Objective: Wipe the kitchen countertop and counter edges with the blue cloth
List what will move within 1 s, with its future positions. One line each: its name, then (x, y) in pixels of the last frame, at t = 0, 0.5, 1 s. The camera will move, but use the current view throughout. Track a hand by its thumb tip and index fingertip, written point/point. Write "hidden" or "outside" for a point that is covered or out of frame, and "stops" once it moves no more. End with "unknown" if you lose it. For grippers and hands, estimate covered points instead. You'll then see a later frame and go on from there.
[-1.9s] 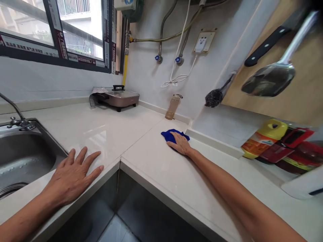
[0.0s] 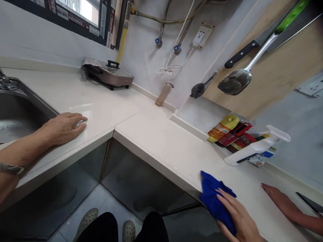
blue cloth: (216, 196) (197, 183) (179, 170)

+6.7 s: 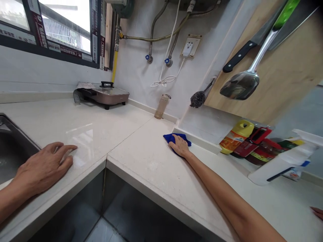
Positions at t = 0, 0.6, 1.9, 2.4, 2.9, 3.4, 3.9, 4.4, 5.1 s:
blue cloth: (175, 139) (159, 130) (139, 156) (191, 217) (162, 208) (111, 180) (154, 208) (189, 231) (113, 179)
right hand: (171, 142)/(172, 136) (156, 136)/(156, 128) (135, 172)/(133, 153) outside (174, 239)/(159, 220) (119, 197)/(110, 186) (164, 232)/(155, 212) outside/(190, 236) (118, 193)/(113, 178)

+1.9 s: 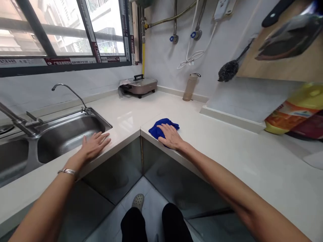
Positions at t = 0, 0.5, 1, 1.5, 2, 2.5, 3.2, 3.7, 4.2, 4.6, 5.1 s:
blue cloth: (161, 128) (202, 171) (181, 166) (145, 145) (174, 164) (202, 183) (146, 143) (173, 163) (175, 164) (144, 145) (128, 154)
right hand: (159, 137)/(158, 126) (212, 196)/(193, 185) (189, 185)/(179, 173) (151, 156)/(145, 149) (181, 178)/(174, 165) (207, 199)/(202, 185) (150, 152)/(146, 143) (182, 177)/(174, 166) (183, 177)/(177, 168) (146, 153)/(146, 145) (126, 156)/(131, 146)

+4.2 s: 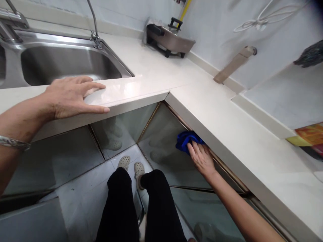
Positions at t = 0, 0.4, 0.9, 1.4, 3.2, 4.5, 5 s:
blue cloth: (187, 141) (160, 112) (141, 115) (115, 124) (148, 113) (120, 124) (148, 115)
left hand: (107, 111)/(105, 87) (109, 109)/(104, 89) (107, 110)/(106, 90) (98, 123)/(98, 107) unknown
right hand: (192, 154)/(187, 144) (159, 120)/(162, 112) (138, 116)/(146, 107) (112, 135)/(111, 122) (153, 118)/(152, 107) (128, 126)/(120, 121) (149, 118)/(149, 109)

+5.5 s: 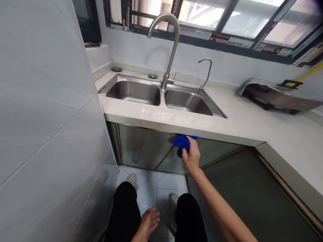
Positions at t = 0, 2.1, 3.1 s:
blue cloth: (183, 143) (114, 134) (164, 142)
left hand: (154, 211)/(155, 210) (144, 197)/(144, 197) (138, 131)/(136, 113)
right hand: (186, 149)/(188, 138) (121, 137)/(115, 131) (171, 146)/(164, 139)

